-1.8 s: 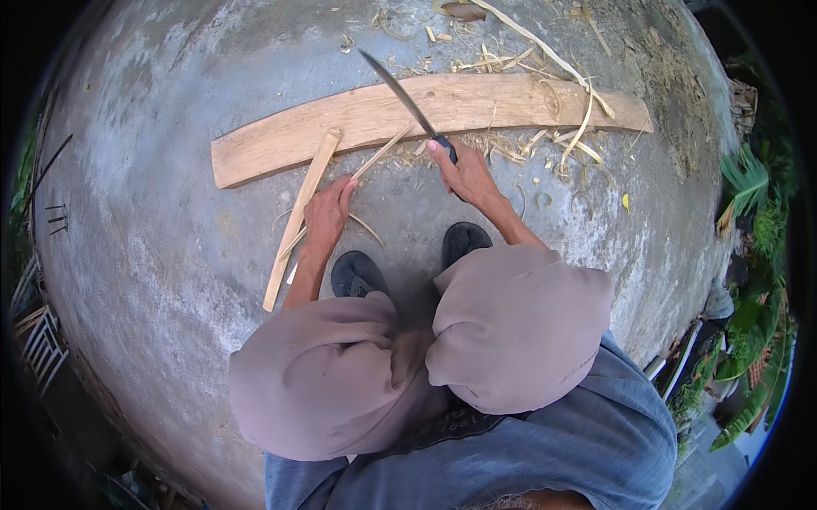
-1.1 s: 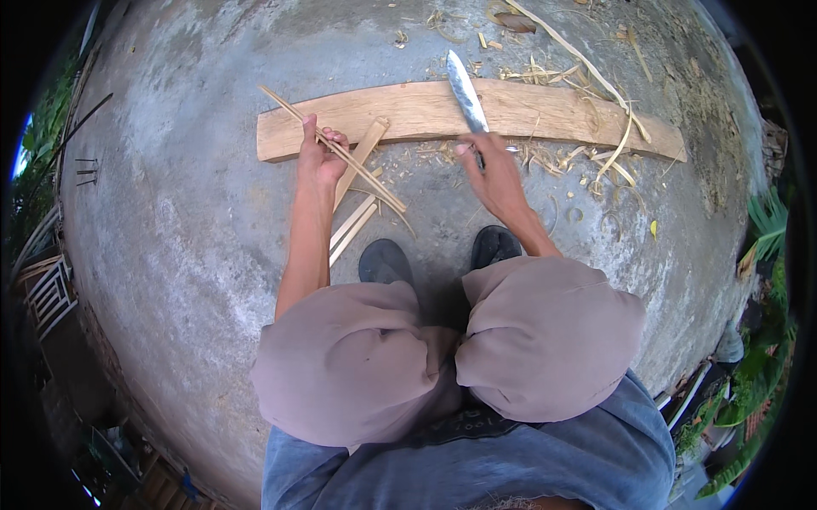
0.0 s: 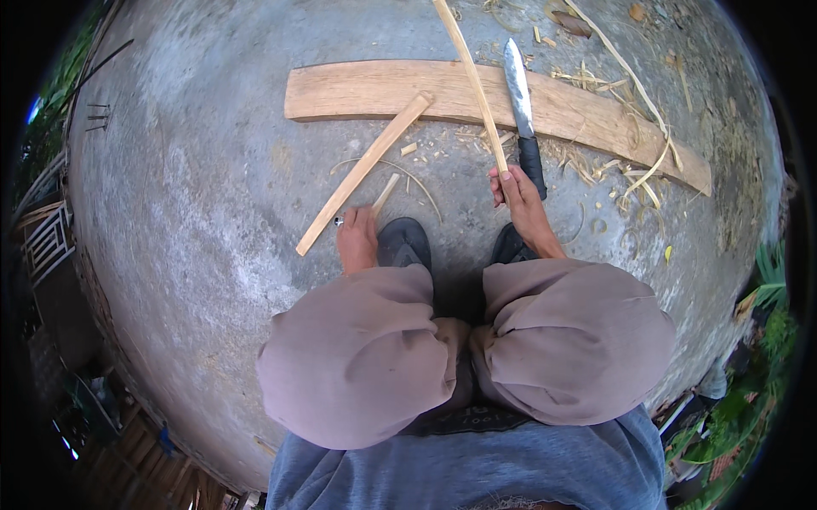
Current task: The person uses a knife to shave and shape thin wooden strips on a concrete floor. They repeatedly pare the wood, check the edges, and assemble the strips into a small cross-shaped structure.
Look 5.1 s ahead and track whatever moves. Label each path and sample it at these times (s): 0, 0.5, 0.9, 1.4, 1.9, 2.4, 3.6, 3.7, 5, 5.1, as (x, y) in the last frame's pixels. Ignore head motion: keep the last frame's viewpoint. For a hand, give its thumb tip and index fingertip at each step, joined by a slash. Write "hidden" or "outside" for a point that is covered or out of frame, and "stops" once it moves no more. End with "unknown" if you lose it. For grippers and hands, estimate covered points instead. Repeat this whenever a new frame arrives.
pair of long wooden strips: (476, 83) (490, 111) (475, 96) outside (403, 99) (381, 129) (397, 103) (395, 96) outside outside
short wooden strip: (384, 195) (384, 195) (410, 192) hidden hidden (142, 104) outside hidden outside (604, 6)
left hand: (373, 216)/(370, 208) (362, 200)/(363, 195) (371, 217)/(368, 212) (285, 4)/(293, 17) (304, 63)/(325, 81) (293, 107)/(313, 106) (370, 142)/(366, 151) (378, 146)/(375, 155) (496, 100)/(506, 105) (493, 95)/(507, 111)
right hand: (504, 172)/(489, 175) (507, 179)/(495, 188) (503, 170)/(493, 186) (553, 23)/(546, 41) (540, 168)/(541, 160) (512, 180)/(503, 163) (507, 148)/(505, 145) (506, 143)/(504, 142) (541, 52)/(513, 50) (544, 55)/(516, 51)

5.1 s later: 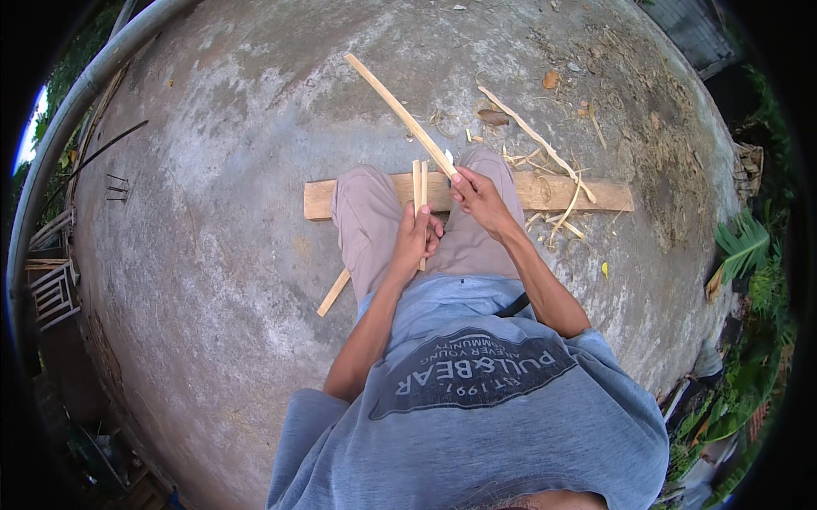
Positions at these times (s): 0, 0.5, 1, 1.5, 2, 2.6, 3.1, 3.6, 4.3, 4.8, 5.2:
pair of long wooden strips: (406, 117) (405, 122) (421, 123) (396, 145) (395, 156) (376, 169) (384, 178) (385, 178) (384, 180) (374, 173) (368, 176)
short wooden strip: (416, 204) (427, 207) (423, 206) (443, 211) (428, 212) (429, 225) (437, 226) (440, 226) (435, 222) (437, 222) (432, 231)
short wooden strip: (424, 210) (433, 222) (446, 221) (447, 217) (444, 222) (432, 235) (443, 226) (445, 224) (439, 222) (440, 222) (435, 232)
left hand: (428, 206)/(440, 210) (437, 211)/(446, 213) (429, 210)/(430, 212) (441, 204)/(440, 211) (439, 194)/(445, 211) (435, 215)/(444, 224) (436, 213)/(452, 228) (434, 213)/(451, 231) (436, 213)/(447, 225) (436, 214)/(447, 224) (384, 174)/(409, 178)
right hand: (452, 177)/(440, 175) (453, 183)/(441, 183) (469, 182)/(463, 186) (456, 192)/(452, 196) (458, 192)/(454, 197) (441, 201)/(436, 209) (446, 209)/(446, 220) (451, 210)/(443, 219) (440, 210)/(437, 217) (438, 209)/(435, 219) (435, 212)/(436, 212)

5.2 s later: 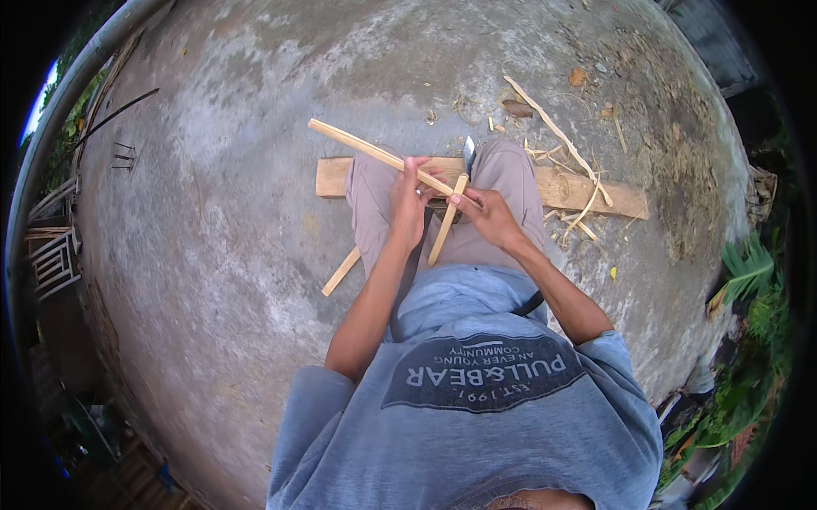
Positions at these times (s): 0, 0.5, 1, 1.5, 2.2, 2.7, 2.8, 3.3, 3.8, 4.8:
pair of long wooden strips: (387, 157) (379, 162) (374, 164) (369, 167) (384, 181) (389, 178) (390, 177) (400, 181) (414, 156) (406, 178)
short wooden strip: (448, 219) (446, 218) (441, 218) (439, 220) (447, 216) (446, 210) (446, 211) (434, 215) (442, 191) (444, 199)
short wooden strip: (451, 221) (449, 219) (443, 219) (440, 221) (450, 216) (448, 210) (448, 211) (436, 215) (447, 192) (448, 199)
left hand: (404, 156)/(429, 163) (375, 142)/(398, 161) (333, 124)/(347, 131) (290, 121)/(313, 126) (437, 201)/(457, 222) (442, 200)/(457, 223) (441, 200)/(456, 223) (426, 192)/(442, 216) (435, 168)/(457, 182) (396, 157)/(400, 160)
right hand: (453, 200)/(453, 200) (450, 201)/(462, 204) (443, 201)/(459, 208) (439, 204)/(456, 209) (450, 207)/(458, 204) (453, 218)/(457, 204) (453, 219)/(460, 207) (457, 210)/(455, 192) (443, 169)/(433, 179) (438, 197)/(432, 203)

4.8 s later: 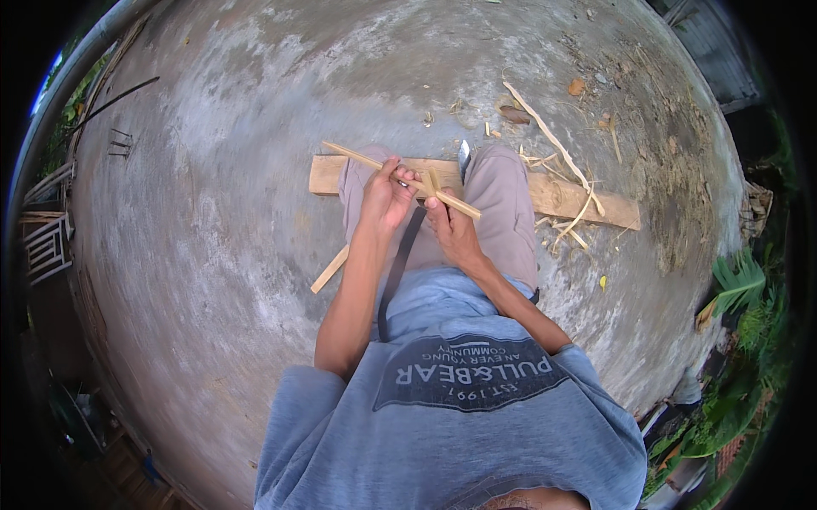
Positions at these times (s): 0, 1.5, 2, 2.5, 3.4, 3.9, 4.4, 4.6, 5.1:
pair of long wooden strips: (401, 178) (406, 204) (414, 200) (409, 199) (408, 189) (410, 184) (400, 190) (405, 187) (407, 187)
short wooden strip: (438, 201) (436, 223) (438, 210) (430, 205) (425, 202) (436, 201) (430, 197) (436, 193) (437, 192)
short wooden strip: (442, 201) (441, 220) (443, 206) (438, 202) (429, 202) (441, 201) (433, 197) (439, 194) (439, 193)
left hand: (392, 157)/(396, 160) (406, 188)/(406, 189) (410, 181)/(409, 183) (406, 181)/(406, 182) (397, 170)/(400, 172) (398, 167)/(400, 174) (383, 175)/(389, 181) (391, 183)/(405, 191) (444, 187)/(430, 187)
right hand: (431, 199)/(425, 205) (427, 216)/(429, 235) (429, 207)/(433, 225) (424, 206)/(435, 228) (423, 199)/(428, 222) (428, 201)/(432, 221) (426, 203)/(431, 221) (433, 199)/(436, 221) (435, 198)/(431, 217)

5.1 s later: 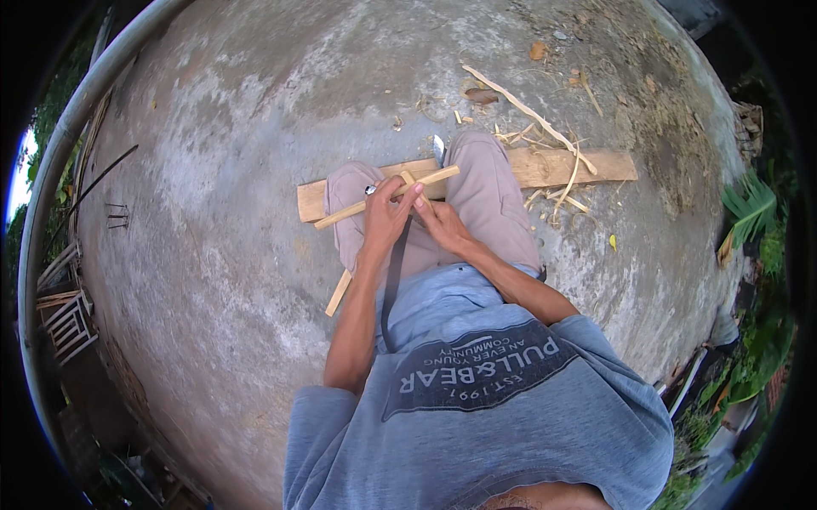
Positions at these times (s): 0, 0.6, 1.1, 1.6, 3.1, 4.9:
pair of long wooden strips: (387, 196) (387, 197) (385, 200) (383, 201) (382, 202) (390, 226)
short wooden strip: (419, 194) (419, 192) (422, 191) (421, 190) (429, 196) (449, 212)
short wooden strip: (421, 194) (421, 189) (425, 191) (424, 189) (431, 194) (450, 214)
left hand: (421, 188)/(409, 191) (423, 184)/(411, 182) (439, 184)/(419, 194) (438, 186)/(415, 194) (415, 178)/(412, 189) (429, 185)/(428, 207)
right hand: (417, 201)/(420, 220) (426, 196)/(424, 208) (424, 203)/(423, 199) (429, 201)/(419, 202) (430, 195)/(433, 218) (438, 195)/(442, 217)

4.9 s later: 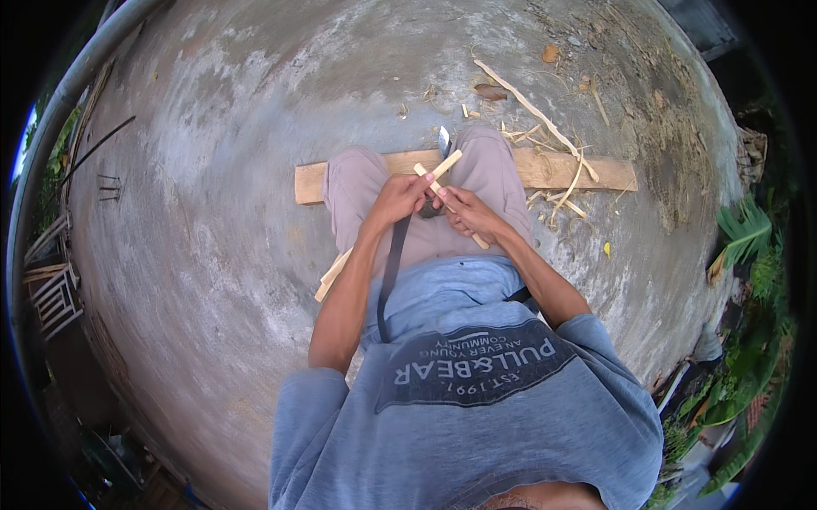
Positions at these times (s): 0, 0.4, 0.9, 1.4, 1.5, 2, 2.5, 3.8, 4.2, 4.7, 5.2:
pair of long wooden strips: (389, 214) (392, 218) (396, 219) (394, 193) (401, 175) (387, 176) (388, 181) (383, 179) (379, 180) (371, 168) (367, 175)
short wooden strip: (451, 205) (453, 205) (454, 207) (460, 198) (465, 195) (436, 197) (421, 208) (411, 209) stops
short wooden strip: (452, 207) (454, 206) (456, 206) (461, 198) (466, 195) (439, 195) (425, 204) (417, 206) (415, 208) stops
left hand: (432, 175)/(429, 199) (438, 173)/(433, 199) (444, 176)/(437, 199) (422, 161)/(413, 163) (410, 168)/(410, 173) (377, 164)/(403, 162) (376, 170)/(391, 171) (368, 162)/(380, 162) (370, 162)/(378, 162) (368, 152)/(377, 154) (363, 156)/(372, 157)
right hand: (441, 187)/(443, 210) (445, 188)/(447, 208) (451, 191)/(453, 215) (458, 179)/(457, 203) (464, 175)/(460, 198) (434, 187)/(430, 208) (455, 171)/(425, 217) (450, 177)/(417, 226) (424, 186)/(417, 225) (419, 208)/(420, 231) (413, 202)/(414, 228)

